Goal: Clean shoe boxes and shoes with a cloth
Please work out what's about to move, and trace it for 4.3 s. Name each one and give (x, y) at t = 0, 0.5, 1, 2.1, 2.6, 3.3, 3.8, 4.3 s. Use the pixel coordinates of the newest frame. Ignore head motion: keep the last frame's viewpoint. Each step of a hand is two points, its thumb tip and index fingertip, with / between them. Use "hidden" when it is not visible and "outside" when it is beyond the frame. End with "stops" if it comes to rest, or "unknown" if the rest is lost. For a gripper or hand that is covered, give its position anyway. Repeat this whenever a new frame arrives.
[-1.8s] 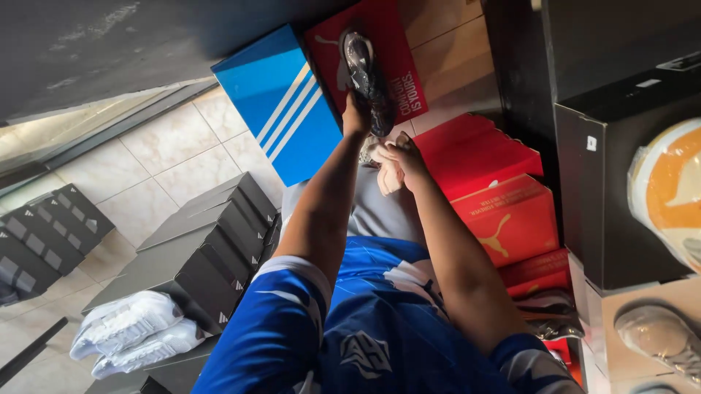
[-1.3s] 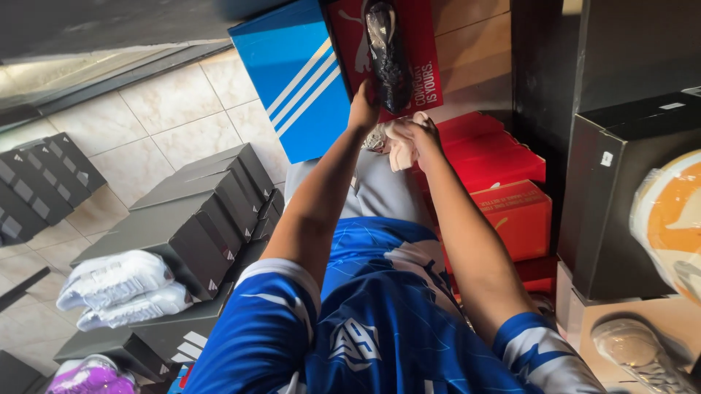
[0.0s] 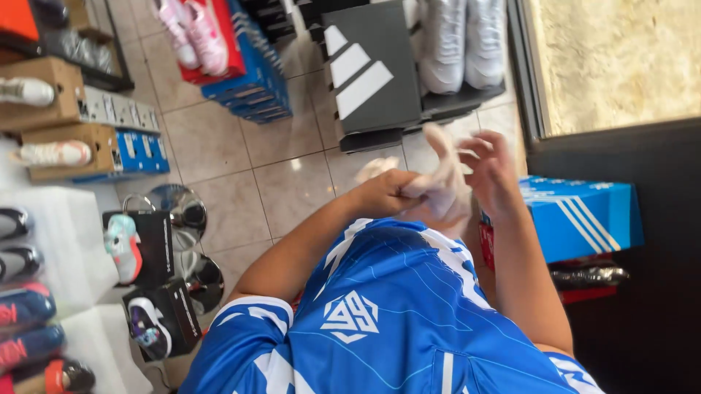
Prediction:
beige cleaning cloth: (440, 184) (348, 120) (247, 95) (47, 91) (37, 63) outside outside (151, 21)
left hand: (425, 200)/(418, 200) (277, 176)/(273, 179) (196, 192)/(198, 192) (37, 95)/(66, 109) outside outside outside (107, 18)/(112, 16)
right hand: (496, 168)/(474, 140) (385, 71)/(393, 74) outside (63, 99)/(41, 93) (81, 62)/(85, 52) outside outside (151, 22)/(156, 13)

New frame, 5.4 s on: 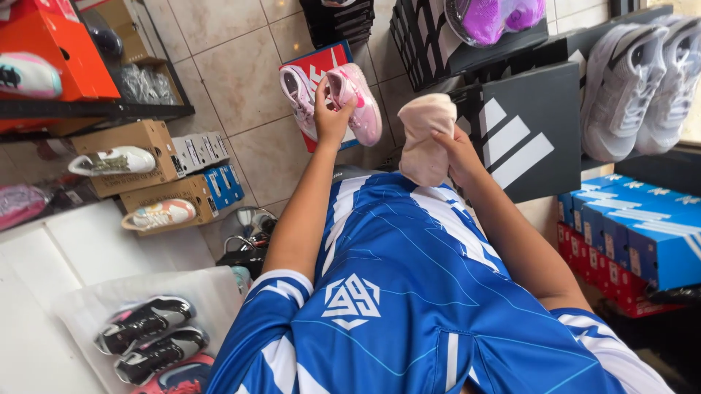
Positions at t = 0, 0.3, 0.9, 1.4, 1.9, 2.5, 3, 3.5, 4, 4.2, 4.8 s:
beige cleaning cloth: (425, 137) (468, 120) (600, 197) (662, 245) (665, 313) (688, 373) outside outside outside (696, 338) (648, 366)
pink sneaker with pink swoosh: (356, 103) (399, 135) (543, 208) (603, 274) outside outside outside outside outside outside outside
left hand: (352, 104)/(329, 78) (393, 131)/(377, 93) (555, 205)/(546, 160) (599, 258)/(611, 218) (670, 334)/outside outside outside outside outside outside outside
right hand: (435, 134)/(430, 123) (480, 136)/(476, 123) (596, 217)/(596, 200) (651, 267)/(676, 242) (625, 306)/(663, 298) (674, 375)/(695, 375) outside/(672, 385) outside/(681, 351) outside/(668, 331) outside/(668, 325) (680, 344)/(648, 350)

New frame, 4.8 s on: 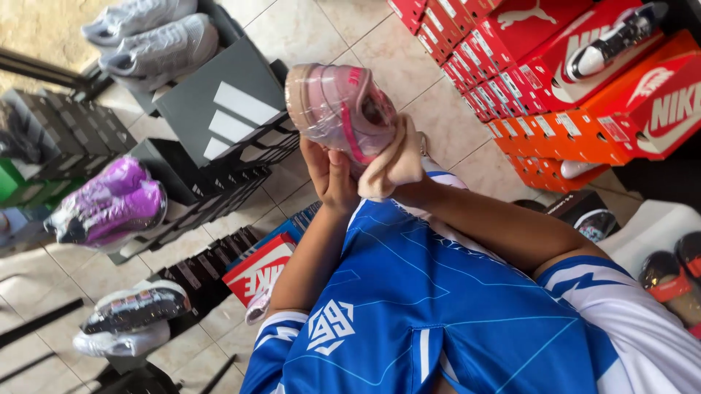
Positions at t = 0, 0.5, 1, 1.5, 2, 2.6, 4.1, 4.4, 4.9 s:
beige cleaning cloth: (394, 162) (539, 78) (600, 76) (578, 61) (587, 66) (552, 30) outside outside outside
pink sneaker with pink swoosh: (342, 112) (474, 90) (555, 59) (545, 46) (546, 50) (511, 10) outside outside outside
red Nike shoe box: (660, 101) (660, 101) (660, 101) (660, 101) (540, 55) (506, 15) outside outside outside
left hand: (334, 155)/(307, 116) (512, 119)/(479, 75) (583, 61)/(560, 37) (554, 61)/(542, 35) (553, 63)/(524, 41) (555, 4)/outside outside outside outside
right hand: (356, 151)/(371, 177) (522, 101)/(516, 100) (591, 77)/(592, 79) (570, 68)/(573, 59) (571, 68)/(580, 58) (523, 46)/(548, 22) outside outside outside

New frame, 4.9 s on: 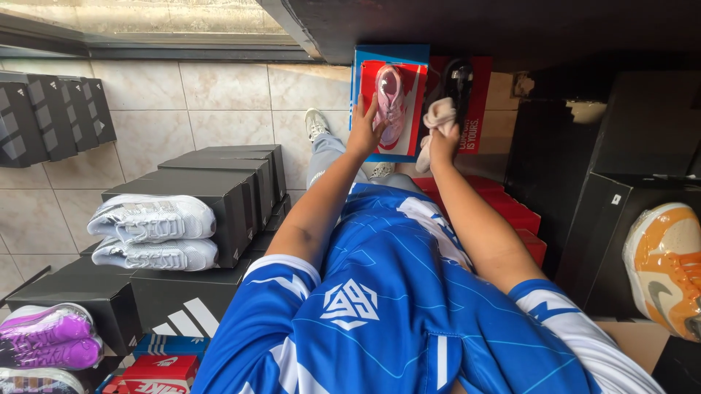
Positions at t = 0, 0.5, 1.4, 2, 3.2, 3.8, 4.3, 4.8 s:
beige cleaning cloth: (437, 123) (410, 158) (266, 326) outside outside outside outside outside
pink sneaker with pink swoosh: (389, 105) (382, 117) (374, 169) (374, 169) hidden hidden hidden hidden
red Nike shoe box: (392, 108) (381, 117) (386, 167) stops
left hand: (389, 118)/(378, 90) (381, 129)/(368, 101) (284, 336)/(251, 308) outside outside outside outside outside
right hand: (430, 129)/(451, 120) (407, 149)/(417, 148) (256, 341)/(243, 322) outside outside outside outside outside

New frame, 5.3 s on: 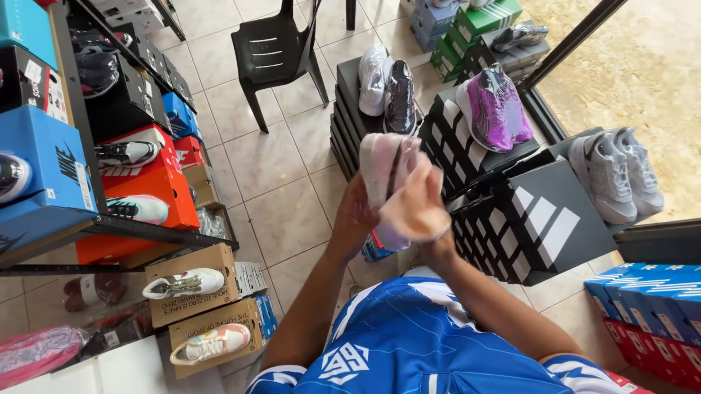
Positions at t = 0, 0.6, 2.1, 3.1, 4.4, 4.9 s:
beige cleaning cloth: (414, 208) (423, 187) (455, 272) (542, 262) (573, 286) (438, 229)
pale pink sneaker with black swoosh: (386, 175) (398, 211) (494, 192) (528, 248) (568, 234) (546, 213)
red Nike shoe box: (378, 239) (378, 239) (378, 239) (378, 239) (378, 239) (351, 208)
left hand: (380, 206)/(360, 171) (407, 239)/(394, 191) (472, 233)/(466, 230) (536, 272)/(499, 228) (556, 252)/(524, 226) (348, 225)/(321, 223)
right hand: (383, 264)/(374, 239) (422, 217)/(408, 174) (449, 293)/(443, 284) (516, 278)/(521, 264) (567, 294)/(563, 287) (433, 241)/(431, 235)

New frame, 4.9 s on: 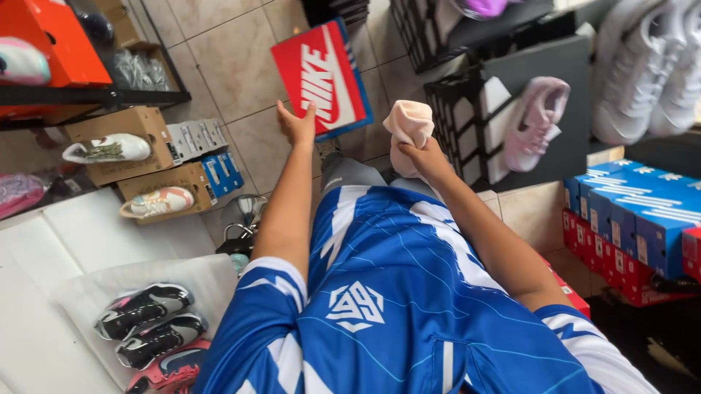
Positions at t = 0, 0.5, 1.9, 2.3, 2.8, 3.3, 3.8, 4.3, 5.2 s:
beige cleaning cloth: (407, 131) (390, 106) (597, 157) (566, 195) (530, 185) (597, 158) (501, 215) (691, 263) (529, 201)
red Nike shoe box: (319, 81) (342, 96) (493, 192) (506, 179) (524, 109) (507, 123) (538, 124) (582, 166) (528, 127)
left hand: (314, 106)/(282, 101) (333, 114)/(320, 112) (463, 226)/(461, 169) (480, 221)/(478, 168) (474, 167)/(463, 124) (459, 155)/(466, 146) (502, 165)/(511, 172) (499, 153)/(496, 116) (482, 118)/(479, 119)
right hand: (397, 148)/(399, 138) (366, 117)/(377, 117) (583, 179)/(583, 174) (497, 222)/(522, 192) (481, 212)/(487, 209) (569, 192)/(569, 187) (537, 213)/(563, 215) (629, 246)/(626, 237) (488, 216)/(490, 200)

